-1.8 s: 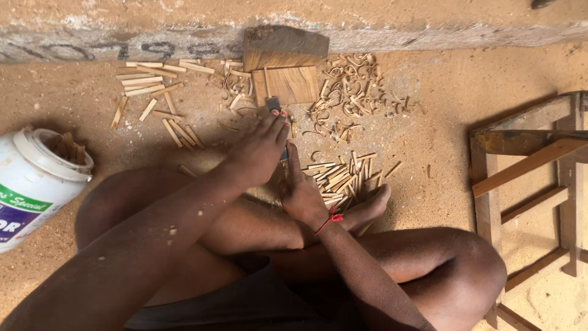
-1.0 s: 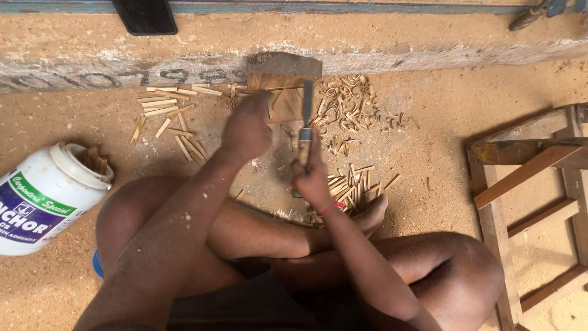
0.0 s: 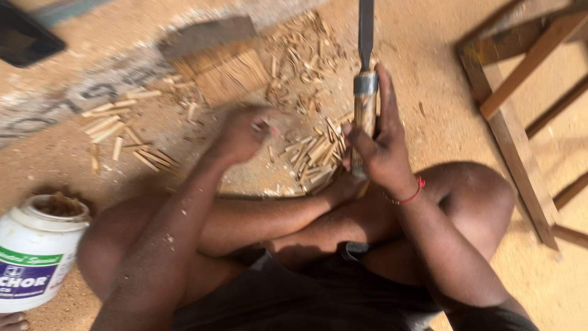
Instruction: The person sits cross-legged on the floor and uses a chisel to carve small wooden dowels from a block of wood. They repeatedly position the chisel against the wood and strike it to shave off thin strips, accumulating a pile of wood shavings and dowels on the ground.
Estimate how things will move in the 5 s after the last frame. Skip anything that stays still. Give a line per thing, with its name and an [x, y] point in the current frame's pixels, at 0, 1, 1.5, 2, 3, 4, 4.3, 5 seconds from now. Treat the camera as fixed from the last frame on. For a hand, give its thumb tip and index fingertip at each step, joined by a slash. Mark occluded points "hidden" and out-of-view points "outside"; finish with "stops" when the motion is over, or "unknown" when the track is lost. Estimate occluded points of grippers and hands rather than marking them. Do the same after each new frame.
wooden-handled chisel: [366, 85] [331, 105] [322, 110] [315, 115] [301, 128] [257, 142] [255, 143] [247, 141]
small wooden dowel: [146, 162] [146, 162] [144, 167] [141, 152] [202, 80] [206, 79] [204, 80] [199, 77]
left hand: [275, 127]/[279, 110] [138, 159]/[116, 163] [144, 160]/[136, 171] [142, 153]/[144, 150] [211, 91]/[209, 90] [221, 82]/[216, 85] [219, 88]/[215, 84] [241, 167]/[234, 110]
right hand: [350, 126]/[388, 64] [323, 150]/[344, 86] [316, 153]/[331, 89] [310, 159]/[327, 95] [306, 165]/[312, 108] [267, 173]/[265, 131] [262, 174]/[262, 131] [254, 167]/[254, 122]

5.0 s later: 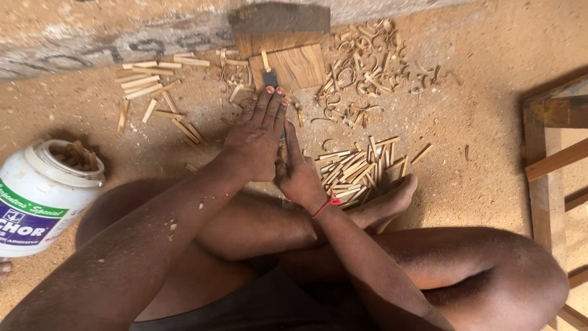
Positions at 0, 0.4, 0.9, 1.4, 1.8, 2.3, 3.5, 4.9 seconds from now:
wooden-handled chisel: [282, 136] [278, 109] [395, 94] [329, 131] [326, 134] [305, 142] [287, 112] [419, 129]
small wooden dowel: [266, 63] [266, 63] [268, 59] [267, 58] [270, 59] [272, 58] [270, 56] [313, 141]
left hand: [269, 161]/[278, 101] [269, 125]/[270, 72] [279, 73]/[262, 69] [284, 69]/[269, 74] [283, 70]/[267, 69] [285, 68]/[267, 62] [271, 127]/[286, 77] [306, 131]/[322, 114]
right hand: [281, 165]/[294, 119] [277, 142]/[288, 95] [374, 124]/[411, 85] [319, 171]/[344, 121] [318, 173]/[340, 123] [301, 178]/[317, 131] [282, 138]/[300, 96] [388, 165]/[439, 117]

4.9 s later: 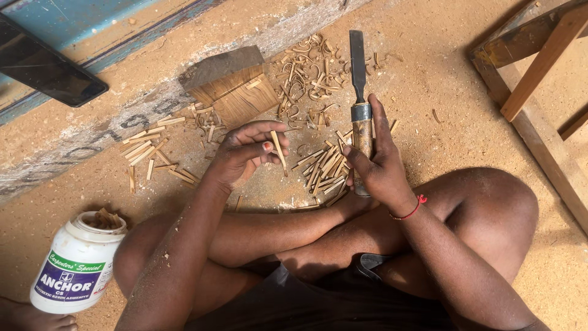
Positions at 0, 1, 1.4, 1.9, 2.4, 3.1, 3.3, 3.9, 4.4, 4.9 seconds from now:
wooden-handled chisel: [361, 112] [350, 119] [334, 129] [328, 134] [328, 137] [323, 143] [319, 145] [314, 147] [310, 147] [319, 142]
small wooden dowel: [166, 166] [166, 166] [166, 166] [170, 178] [174, 189] [167, 182] hidden hidden hidden [156, 175]
small wooden dowel: [188, 174] [188, 174] [188, 174] [188, 174] [188, 174] [188, 174] [188, 174] [194, 164] [200, 154] [219, 109]
left hand: [270, 146]/[281, 128] [187, 130]/[191, 124] [138, 183]/[141, 179] [170, 192]/[180, 179] [176, 193]/[178, 185] [169, 199]/[161, 200] [182, 206]/[171, 197] [187, 200]/[194, 193] [205, 167]/[201, 154] [224, 117]/[214, 114]
right hand: [348, 151]/[375, 97] [340, 157]/[360, 99] [328, 168]/[343, 111] [324, 172]/[337, 117] [324, 178]/[338, 121] [322, 185]/[332, 129] [319, 186]/[327, 130] [317, 186]/[325, 132] [312, 187]/[319, 132] [320, 183]/[328, 128]

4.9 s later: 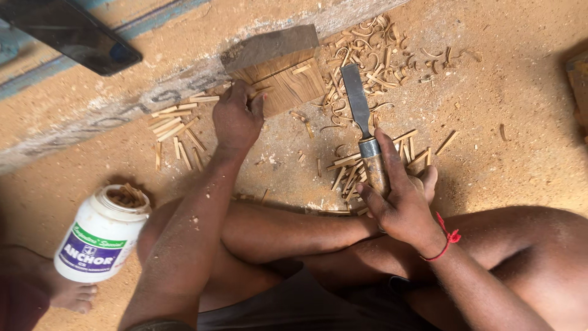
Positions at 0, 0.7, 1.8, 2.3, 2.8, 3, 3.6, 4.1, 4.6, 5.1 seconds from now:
wooden-handled chisel: [369, 147] [356, 147] [304, 155] [297, 144] [312, 114] [363, 104] [316, 154] [306, 155] [292, 128] [376, 106]
left hand: [262, 97]/[251, 92] [280, 88]/[270, 96] [291, 148]/[294, 120] [290, 175]/[288, 119] [275, 124]/[272, 92] [278, 92]/[267, 90] [284, 85]/[278, 86] [295, 151]/[299, 125] [279, 150]/[287, 96] [269, 104]/[279, 87]
right hand: [362, 192]/[384, 133] [358, 194]/[373, 132] [315, 187]/[316, 143] [301, 180]/[309, 136] [308, 154]/[323, 107] [349, 145]/[382, 93] [322, 188]/[325, 144] [311, 183]/[314, 141] [296, 157]/[301, 113] [367, 148]/[394, 92]

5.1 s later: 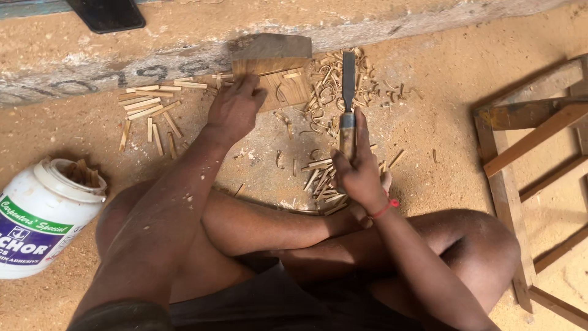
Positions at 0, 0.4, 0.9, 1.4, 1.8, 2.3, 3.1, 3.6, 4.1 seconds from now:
wooden-handled chisel: [347, 120] [305, 139] [352, 104] [426, 132] [425, 124] [422, 125] [391, 133] [380, 137] [376, 139]
small wooden dowel: [256, 85] [275, 98] [291, 112] [275, 134] hidden hidden hidden hidden hidden
small wooden dowel: [124, 135] [124, 135] [124, 135] [124, 135] [124, 135] [124, 135] [126, 129] [127, 126] [144, 118]
left hand: [246, 107]/[258, 93] [267, 96]/[269, 83] [265, 112]/[267, 91] [272, 135]/[277, 120] [291, 171]/[297, 155] [285, 158]/[293, 140] [116, 131]/[109, 127] [123, 122]/[121, 108] [139, 118]/[144, 103]
right hand: [337, 155]/[362, 110] [310, 169]/[311, 132] [338, 136]/[365, 97] [393, 162]/[448, 126] [395, 162]/[450, 120] [393, 163]/[438, 119] [371, 174]/[409, 123] [362, 177]/[395, 126] [359, 179]/[390, 129]

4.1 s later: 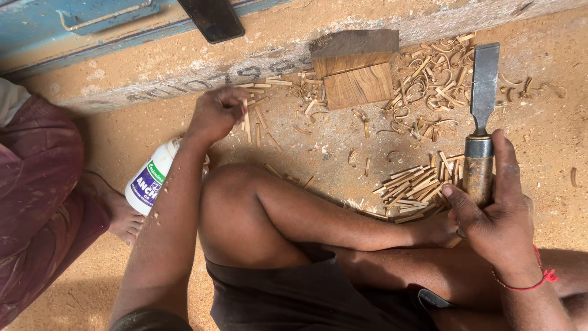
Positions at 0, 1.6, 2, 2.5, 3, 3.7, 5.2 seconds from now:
wooden-handled chisel: [479, 147] [430, 147] [418, 150] [396, 147] [387, 146] [339, 149] [334, 130]
small wooden dowel: [245, 111] hidden [327, 92] [323, 83] [321, 84] [322, 82] [319, 77]
left hand: [243, 111]/[248, 99] [248, 102]/[246, 96] [316, 95]/[322, 87] [332, 105]/[321, 89] [323, 106]/[323, 84] [317, 110]/[322, 83] [321, 154]/[329, 101]
right hand: [448, 191]/[501, 136] [414, 196]/[452, 145] [401, 188]/[434, 135] [382, 183]/[409, 132] [375, 191]/[402, 142] [339, 185]/[350, 142] [322, 159]/[345, 113]

